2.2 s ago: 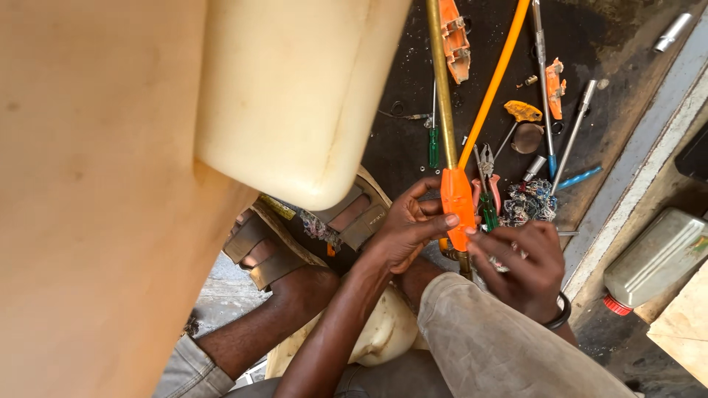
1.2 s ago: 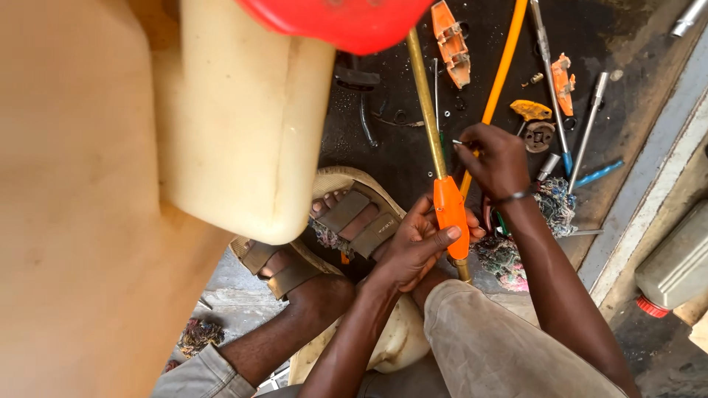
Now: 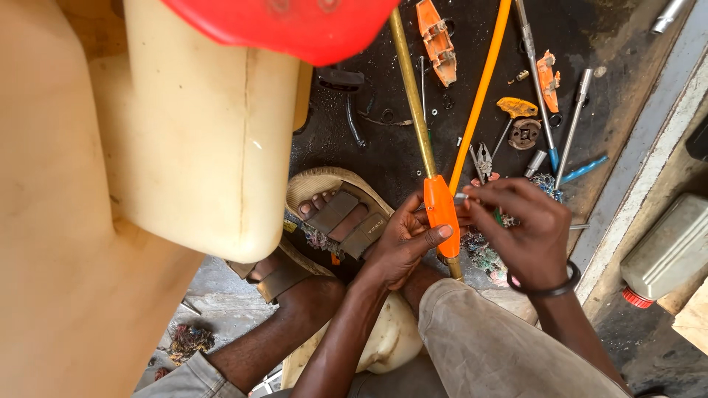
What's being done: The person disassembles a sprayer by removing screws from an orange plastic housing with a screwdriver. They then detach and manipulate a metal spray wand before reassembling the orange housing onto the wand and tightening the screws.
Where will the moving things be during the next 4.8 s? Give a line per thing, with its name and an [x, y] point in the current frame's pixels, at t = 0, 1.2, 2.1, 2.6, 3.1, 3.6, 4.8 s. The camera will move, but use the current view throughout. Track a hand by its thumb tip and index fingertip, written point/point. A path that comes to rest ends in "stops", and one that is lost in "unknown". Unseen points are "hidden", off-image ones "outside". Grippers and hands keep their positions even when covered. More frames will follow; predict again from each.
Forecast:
brass spray wand with orange housing: [441, 213] [438, 215] [440, 215] [444, 217] [441, 220] [440, 217] [431, 237]
small silver screw: hidden hidden [461, 219] [467, 186] [472, 158] [462, 128] hidden
left hand: [451, 229]/[446, 189] [447, 230]/[443, 194] [452, 228]/[441, 196] [451, 234]/[445, 194] [450, 236]/[441, 207] [452, 233]/[431, 204] [435, 234]/[400, 210]
right hand: [472, 202]/[472, 191] [434, 119]/[436, 110] [475, 218]/[465, 195] [471, 222]/[464, 201] [475, 166]/[478, 153] [464, 132]/[467, 120] [400, 216]/[402, 208]

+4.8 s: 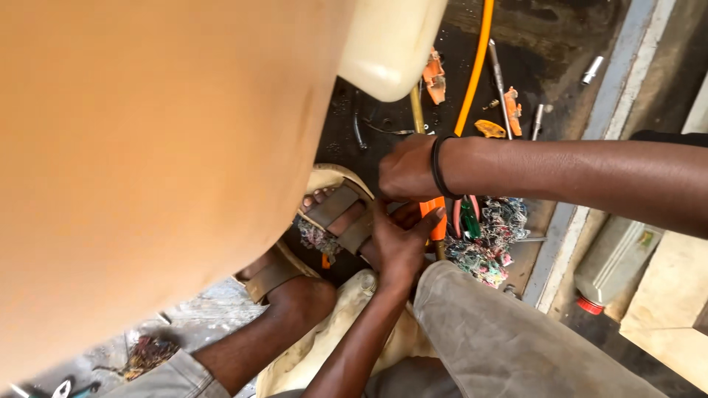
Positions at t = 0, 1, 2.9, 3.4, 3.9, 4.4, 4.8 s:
brass spray wand with orange housing: [434, 217] [434, 217] [442, 164] [473, 208] [471, 201] [462, 199] [454, 202]
left hand: [438, 212]/[405, 195] [439, 211]/[418, 193] [320, 127]/[316, 124] [389, 140]/[386, 135] [386, 107]/[384, 106] [443, 199]/[442, 194] [443, 196]/[441, 192]
right hand: [408, 195]/[408, 191] [415, 201]/[415, 194] [445, 165]/[425, 165] [489, 186]/[461, 184] [487, 180]/[461, 178] [478, 179]/[452, 172] [469, 181]/[445, 175]

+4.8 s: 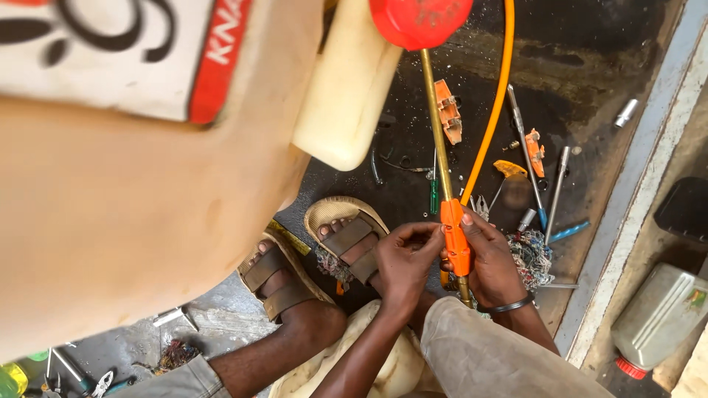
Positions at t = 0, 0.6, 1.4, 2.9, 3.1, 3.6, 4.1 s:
left hand: [441, 230]/[440, 226] [447, 232]/[446, 227] [455, 254]/[441, 232] [429, 232]/[430, 221] [430, 232]/[430, 223] [435, 229]/[431, 202] [433, 232]/[426, 223]

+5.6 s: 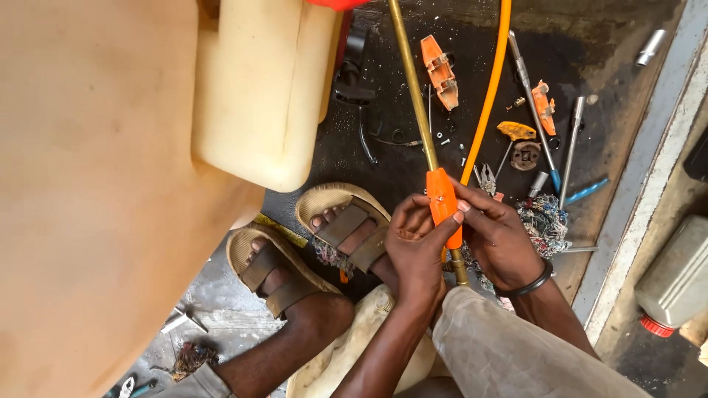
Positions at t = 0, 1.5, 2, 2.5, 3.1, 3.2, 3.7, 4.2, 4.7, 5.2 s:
large green-handled screwdriver: hidden [560, 201] [530, 202] [480, 216] [490, 216] [482, 218] [486, 217] [474, 218] [486, 209] [475, 211]
left hand: [457, 218]/[431, 197] [456, 216]/[427, 196] [455, 215]/[429, 194] [456, 214]/[435, 192] [451, 208]/[431, 188] stops
right hand: [462, 206]/[447, 181] [592, 204]/[620, 192] [554, 215]/[581, 194] [474, 231]/[495, 195] [493, 223]/[546, 163] [489, 226]/[530, 178] [474, 225]/[521, 167] [481, 234]/[499, 185] [495, 214]/[538, 164] [472, 212]/[515, 168]

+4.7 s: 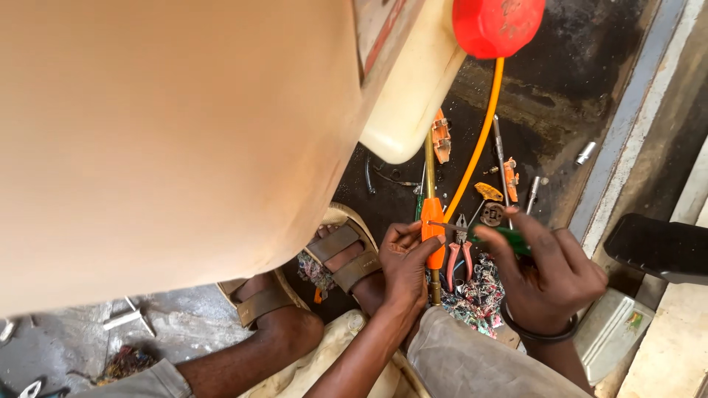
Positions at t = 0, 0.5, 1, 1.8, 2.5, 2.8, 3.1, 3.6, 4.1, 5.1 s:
large green-handled screwdriver: [481, 235] [480, 229] [480, 235] [577, 222] [519, 234] [503, 238] [490, 240] [489, 219] [487, 186] [537, 241]
left hand: [440, 239]/[420, 227] [441, 239]/[421, 227] [441, 240]/[420, 227] [439, 246]/[415, 222] [443, 262]/[424, 233] [424, 247]/[416, 231] [439, 258]/[424, 233] [447, 259]/[429, 230] [450, 257]/[429, 233] [446, 259]/[430, 239]
right hand: [488, 240]/[523, 204] [476, 231]/[515, 196] [486, 254]/[514, 201] [611, 220]/[642, 199] [458, 229]/[461, 221] [455, 238]/[459, 228] [434, 229]/[436, 212] [443, 232]/[443, 219] [442, 249]/[421, 243] [568, 233]/[582, 234]

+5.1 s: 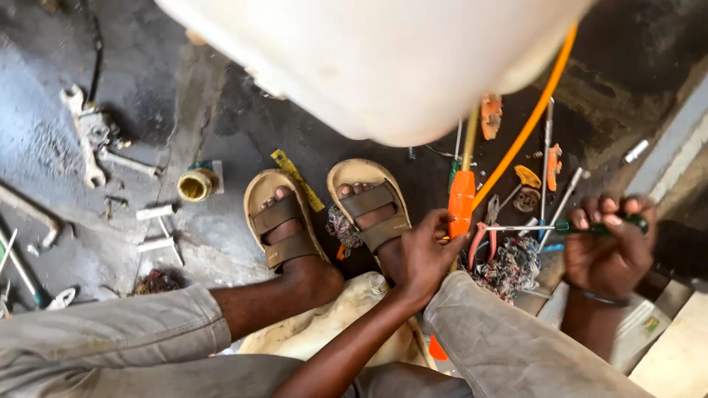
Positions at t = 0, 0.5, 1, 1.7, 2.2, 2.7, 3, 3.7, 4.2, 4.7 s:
large green-handled screwdriver: [566, 226] [542, 231] [540, 227] [545, 227] [542, 221] [546, 221] [547, 210] [546, 211] [534, 205] [563, 214]
left hand: [468, 235]/[452, 214] [472, 236]/[454, 219] [467, 232]/[452, 217] [456, 225]/[452, 217] [456, 225]/[454, 215] [458, 226]/[456, 217] [458, 225]/[457, 217] [465, 224]/[464, 212] stops
right hand: [602, 220]/[618, 223] [585, 226]/[600, 232] [596, 221]/[596, 225] [584, 217]/[611, 201] [590, 207]/[609, 196] [576, 213]/[606, 192] [590, 204]/[610, 182] [580, 199]/[606, 178] [569, 194]/[580, 185] [594, 205]/[622, 181]

